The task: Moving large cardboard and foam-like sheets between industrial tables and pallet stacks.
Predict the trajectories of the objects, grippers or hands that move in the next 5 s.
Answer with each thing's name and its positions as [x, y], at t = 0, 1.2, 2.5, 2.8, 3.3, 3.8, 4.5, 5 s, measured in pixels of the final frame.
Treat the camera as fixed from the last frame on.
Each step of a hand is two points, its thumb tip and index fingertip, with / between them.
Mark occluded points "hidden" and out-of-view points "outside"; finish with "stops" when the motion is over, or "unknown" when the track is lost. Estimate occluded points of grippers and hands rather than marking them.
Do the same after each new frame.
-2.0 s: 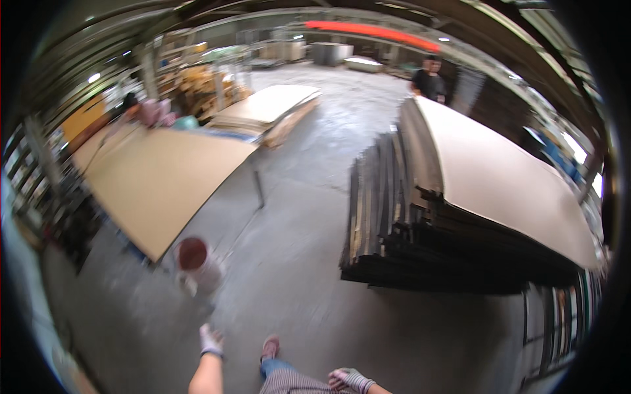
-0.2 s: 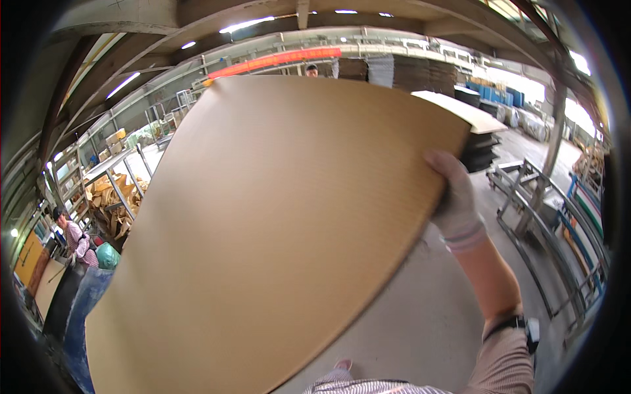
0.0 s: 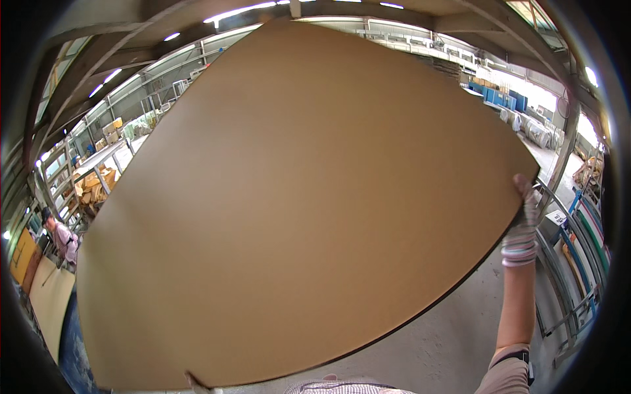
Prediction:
large tan-faced foam sheet: [301, 202] [385, 104] hidden hidden hidden hidden hidden hidden
gray rectangular steel pallet frame: [557, 266] [557, 266] [557, 266] [547, 252] [551, 263] [541, 276] [504, 315] [477, 373]
left hand: [197, 367]/[197, 356] [362, 107]/[363, 111] [569, 218]/[565, 227] [568, 219]/[566, 223] [561, 232]/[561, 240] [547, 247]/[543, 257] [515, 343]/[511, 341] outside
right hand: [525, 181]/[513, 173] [444, 104]/[443, 105] [554, 256]/[553, 258] [577, 291]/[570, 299] [578, 273]/[583, 265] unknown

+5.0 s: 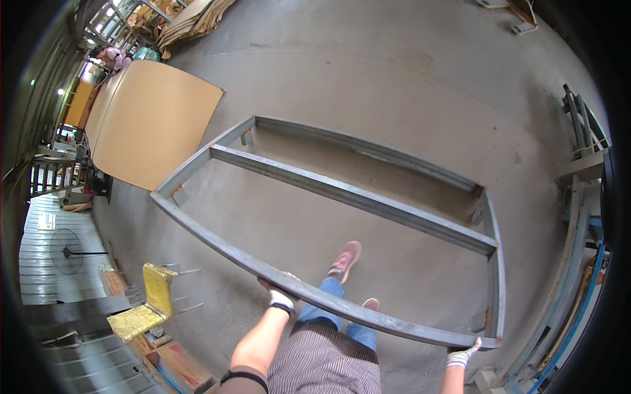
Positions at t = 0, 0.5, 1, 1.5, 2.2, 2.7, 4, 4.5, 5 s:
gray rectangular steel pallet frame: [355, 197] [332, 210] [342, 191] [330, 173] [330, 173] [330, 173] [282, 168] [276, 170] [262, 167]
left hand: [257, 280]/[281, 274] [278, 291]/[293, 293] [286, 268]/[293, 273] [288, 315]/[291, 318] [177, 341]/[183, 340] [177, 269]/[177, 267] [207, 269]/[211, 274] [194, 255]/[195, 257] [193, 223]/[196, 229]
right hand: [481, 338]/[469, 335] [410, 335]/[405, 335] [409, 316]/[407, 317] [358, 337]/[361, 333] [228, 349]/[231, 349] [189, 238]/[194, 234] [214, 206]/[217, 203] [214, 221]/[228, 218] [217, 215]/[229, 215]

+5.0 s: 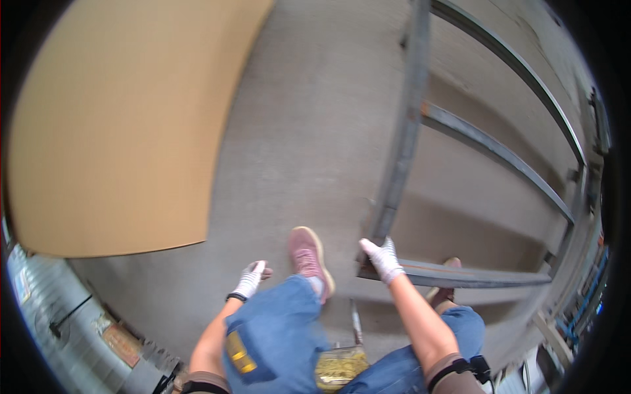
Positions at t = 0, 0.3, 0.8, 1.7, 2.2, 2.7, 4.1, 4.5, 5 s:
gray rectangular steel pallet frame: [503, 153] [513, 164] [520, 187] [520, 187] [520, 187] [520, 187] [520, 187] [520, 187] hidden
bunch of three tan-and-black foam sheets: [123, 128] [123, 128] [67, 113] [66, 125] [77, 100] [82, 95] hidden [606, 193] [540, 198]
left hand: [268, 262]/[270, 266] [145, 259]/[161, 251] [46, 234]/[55, 220] [52, 249]/[55, 236] [49, 208]/[56, 204] [56, 200]/[62, 191] unknown
right hand: [366, 243]/[381, 232] [388, 234]/[405, 221] [503, 301]/[503, 297] unknown

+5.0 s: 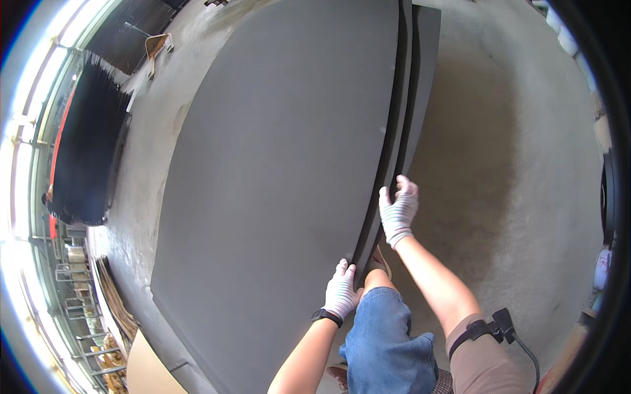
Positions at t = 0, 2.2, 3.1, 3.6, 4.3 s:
bunch of three tan-and-black foam sheets: [281, 187] outside stops
left hand: [364, 288]/[352, 266] outside outside outside outside
right hand: [386, 190]/[403, 176] [464, 333]/[467, 307] outside outside outside

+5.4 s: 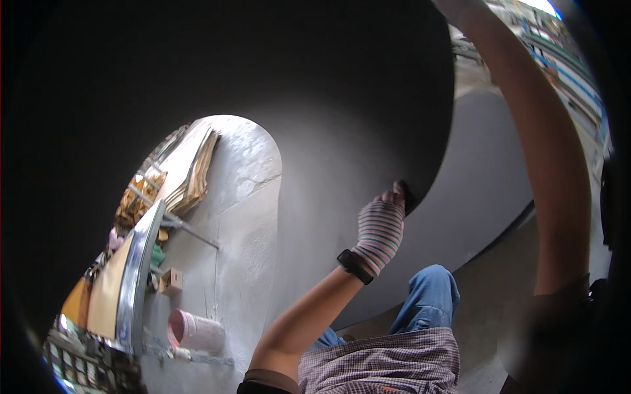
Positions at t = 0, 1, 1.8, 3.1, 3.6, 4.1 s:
pair of tan-and-black foam sheets: [276, 94] [402, 214] [342, 238] [342, 238] [342, 238] hidden
tan-and-black foam sheet: hidden hidden [144, 278] [183, 299] [259, 104] [385, 216]
left hand: [398, 213]/[396, 183] [375, 324]/[374, 320] [342, 321]/[352, 325] [165, 341]/[162, 334] [355, 285]/[361, 261] [375, 301]/[385, 290]
right hand: outside [443, 269]/[437, 271] [464, 277]/[462, 287] [145, 302]/[138, 280] [409, 62]/[410, 48] [495, 260]/[489, 266]

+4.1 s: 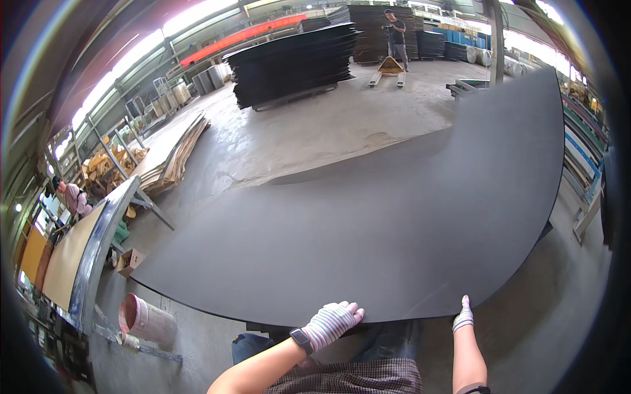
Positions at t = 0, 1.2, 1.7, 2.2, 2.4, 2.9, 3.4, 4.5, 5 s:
tan-and-black foam sheet: [365, 236] [349, 233] [349, 233] [349, 233] [349, 233] [349, 233] [349, 233] hidden hidden
tan-and-black foam sheet: [71, 258] [71, 258] [71, 258] [103, 282] [124, 300] [71, 265] [231, 97] [338, 242] [349, 227]
left hand: [349, 320]/[361, 310] [314, 343]/[313, 333] [155, 360]/[168, 347] [170, 363]/[173, 364] outside [125, 320]/[123, 313] [312, 302]/[324, 271] [250, 334]/[253, 325] [314, 313]/[318, 309]
right hand: [466, 294]/[458, 299] [417, 296]/[422, 289] [386, 284]/[389, 284] [405, 288]/[406, 288] [379, 301]/[380, 300] [72, 308]/[68, 273] [394, 13]/[389, 11] [443, 277]/[440, 285] [413, 280]/[415, 280]

